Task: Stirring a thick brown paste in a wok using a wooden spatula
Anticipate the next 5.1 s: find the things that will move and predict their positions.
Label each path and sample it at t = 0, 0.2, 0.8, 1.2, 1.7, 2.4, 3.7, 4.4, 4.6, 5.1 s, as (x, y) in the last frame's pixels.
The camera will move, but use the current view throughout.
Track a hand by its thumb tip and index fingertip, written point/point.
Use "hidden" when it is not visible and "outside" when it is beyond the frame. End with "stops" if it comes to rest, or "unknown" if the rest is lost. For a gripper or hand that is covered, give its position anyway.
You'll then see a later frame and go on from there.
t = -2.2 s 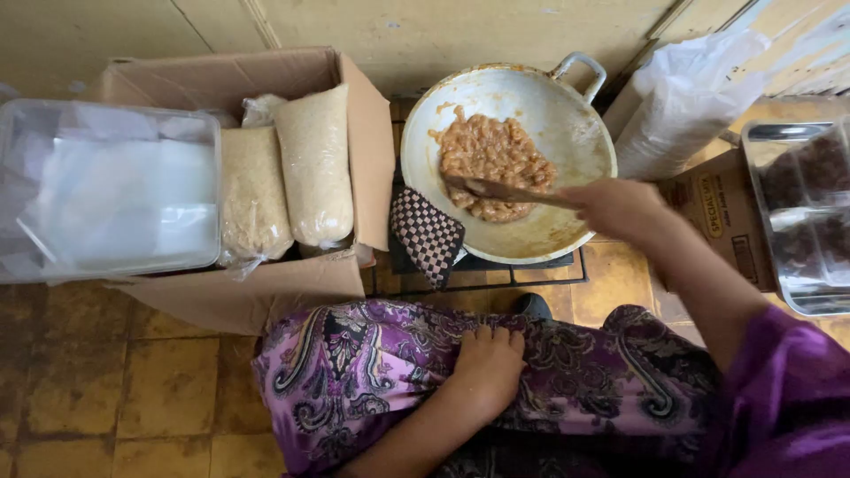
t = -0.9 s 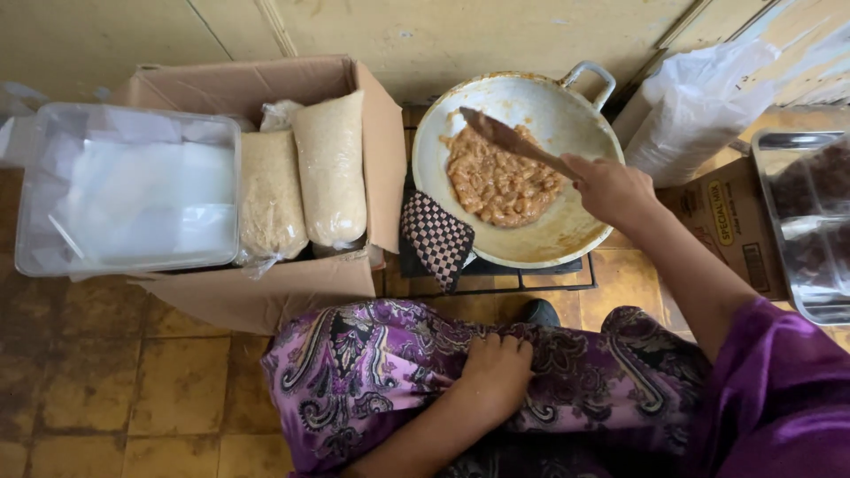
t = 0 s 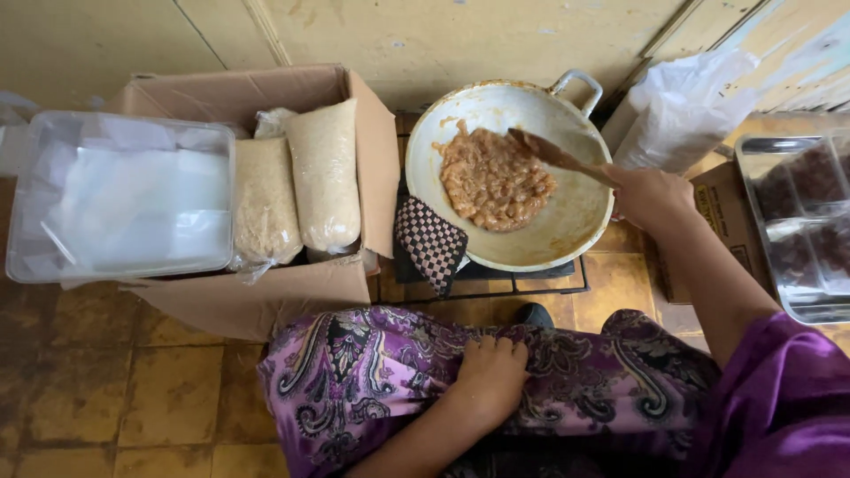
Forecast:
wooden spatula: (560, 158) (542, 164) (578, 180) (572, 205) (577, 215) (557, 224) (503, 188) (511, 165) (515, 155) (552, 162)
left hand: (528, 377)/(517, 356) (529, 374)/(519, 352) (541, 376)/(528, 356) (545, 375)/(535, 352) (545, 377)/(535, 357) (545, 378)/(533, 359) (529, 379)/(519, 356) (531, 379)/(520, 360) (530, 380)/(519, 358) (536, 377)/(525, 358)
right hand: (621, 194)/(600, 171) (610, 194)/(585, 176) (655, 204)/(625, 187) (650, 222)/(609, 205) (650, 220)/(618, 208) (633, 239)/(596, 217) (565, 207)/(536, 195) (582, 195)/(550, 174) (590, 192)/(558, 166) (607, 197)/(591, 173)

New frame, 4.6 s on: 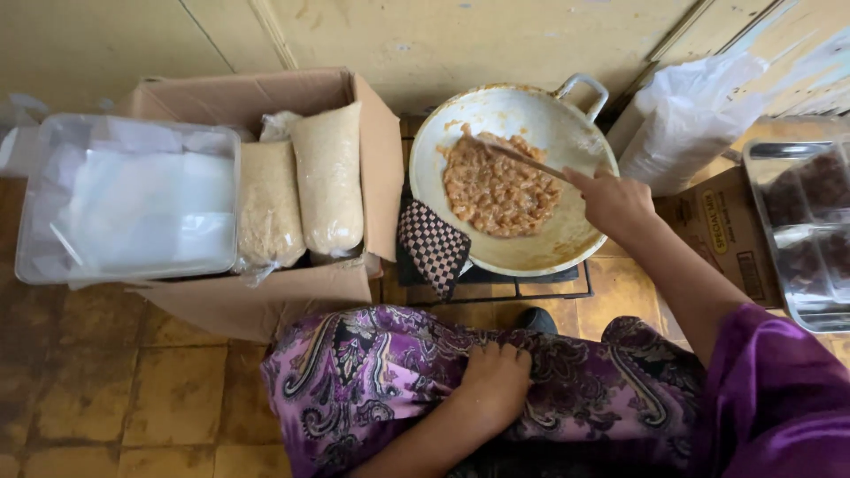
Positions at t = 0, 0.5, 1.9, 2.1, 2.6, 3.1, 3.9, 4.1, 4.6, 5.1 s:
wooden spatula: (521, 158) (558, 166) (554, 213) (551, 223) (547, 224) (575, 220) (587, 188) (587, 191) (573, 171) (563, 183)
right hand: (596, 197)/(564, 170) (613, 202)/(597, 177) (637, 232)/(598, 218) (625, 239)/(591, 225) (623, 238)/(591, 222) (643, 240)/(615, 218) (671, 218)/(627, 198) (672, 219)/(629, 204) (639, 209)/(614, 187) (624, 218)/(616, 199)

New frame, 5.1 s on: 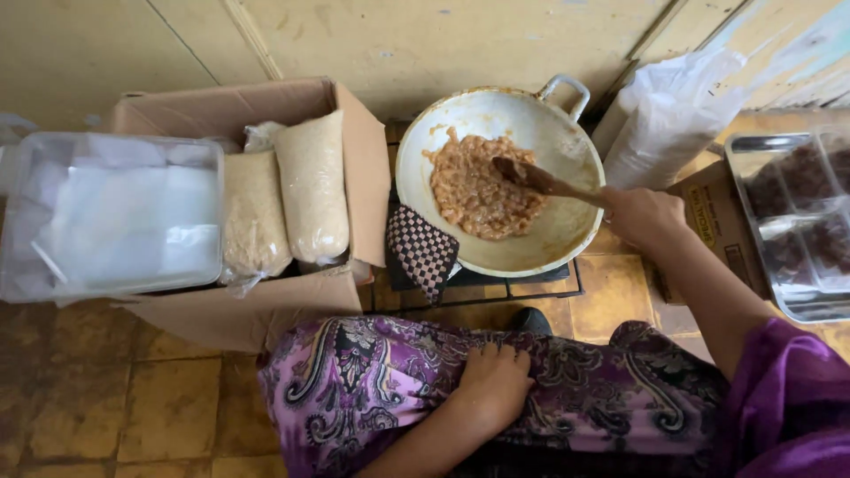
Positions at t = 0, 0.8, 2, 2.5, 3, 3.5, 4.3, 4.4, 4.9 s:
wooden spatula: (547, 183) (600, 171) (558, 174) (592, 170) (563, 143) (493, 147) (485, 166) (490, 174) (495, 176)
right hand: (608, 215)/(601, 197) (658, 211)/(666, 189) (631, 213)/(636, 208) (647, 216)/(634, 181) (610, 183)/(602, 154) (564, 167)/(540, 152) (558, 182)/(528, 170) (579, 193)/(531, 180) (571, 208)/(530, 185)

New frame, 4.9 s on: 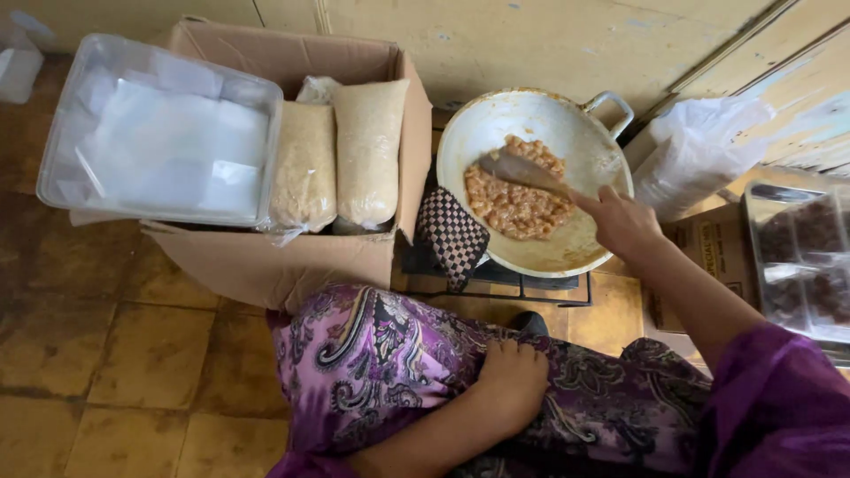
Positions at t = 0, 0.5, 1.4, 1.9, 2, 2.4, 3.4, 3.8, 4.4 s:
wooden spatula: (537, 178) (548, 177) (553, 170) (547, 161) (546, 157) (556, 175) (603, 202) (584, 212) (584, 228)
left hand: (548, 385)/(536, 364) (532, 379)/(530, 359) (532, 383)/(522, 361) (529, 385)/(519, 362) (529, 384)/(520, 360) (536, 382)/(526, 359) (548, 387)/(536, 366) (547, 389)/(535, 366) (540, 391)/(531, 365)
right hand: (606, 221)/(569, 192) (609, 224)/(571, 191) (607, 221)/(573, 184) (593, 207)/(570, 176) (588, 206)/(568, 172) (608, 223)/(588, 193) (641, 262)/(628, 244) (640, 276)/(615, 236) (645, 267)/(624, 241)

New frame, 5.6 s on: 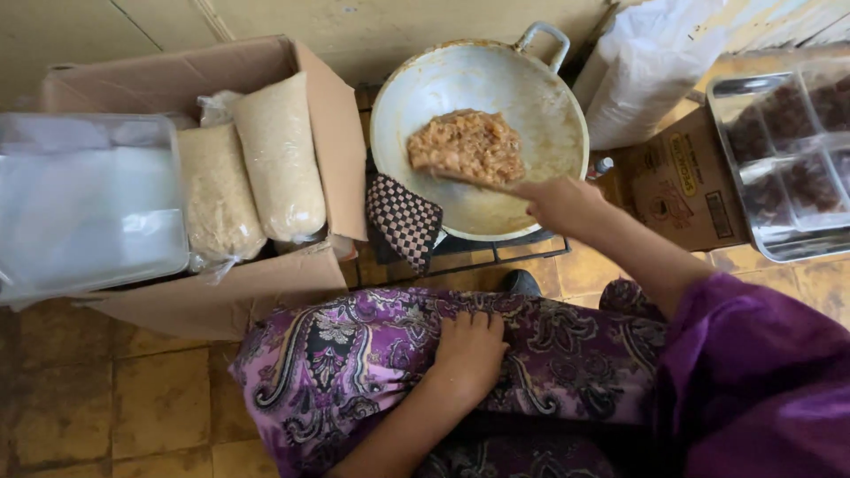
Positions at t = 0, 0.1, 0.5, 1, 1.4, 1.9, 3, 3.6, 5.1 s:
wooden spatula: (478, 182) (484, 182) (480, 150) (517, 174) (535, 171) (549, 142) (517, 175) (501, 198) (563, 140)
left hand: (505, 347)/(495, 322) (509, 353)/(496, 327) (509, 356)/(497, 329) (514, 356)/(505, 331) (504, 349)/(497, 324) (495, 340)/(485, 320) (403, 229)/(385, 235) (402, 238)/(401, 245) (405, 239)/(399, 240)
right hand: (533, 204)/(511, 189) (538, 201)/(516, 183) (532, 174)/(520, 168) (588, 193)/(549, 185) (589, 182)/(587, 188) (596, 154)/(602, 153) (559, 196)/(558, 193) (559, 209)/(552, 209) (615, 159)/(637, 136)

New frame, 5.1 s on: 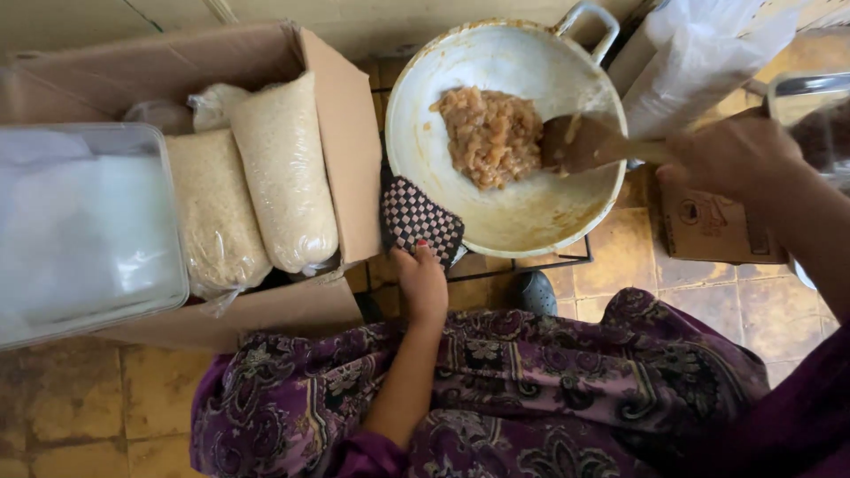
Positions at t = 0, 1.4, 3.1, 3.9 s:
wooden spatula: (600, 146) (540, 140) (576, 101) (575, 106)
right hand: (659, 175)/(685, 148) (614, 205)/(597, 199) (632, 188)/(620, 181) (622, 154)/(638, 130)

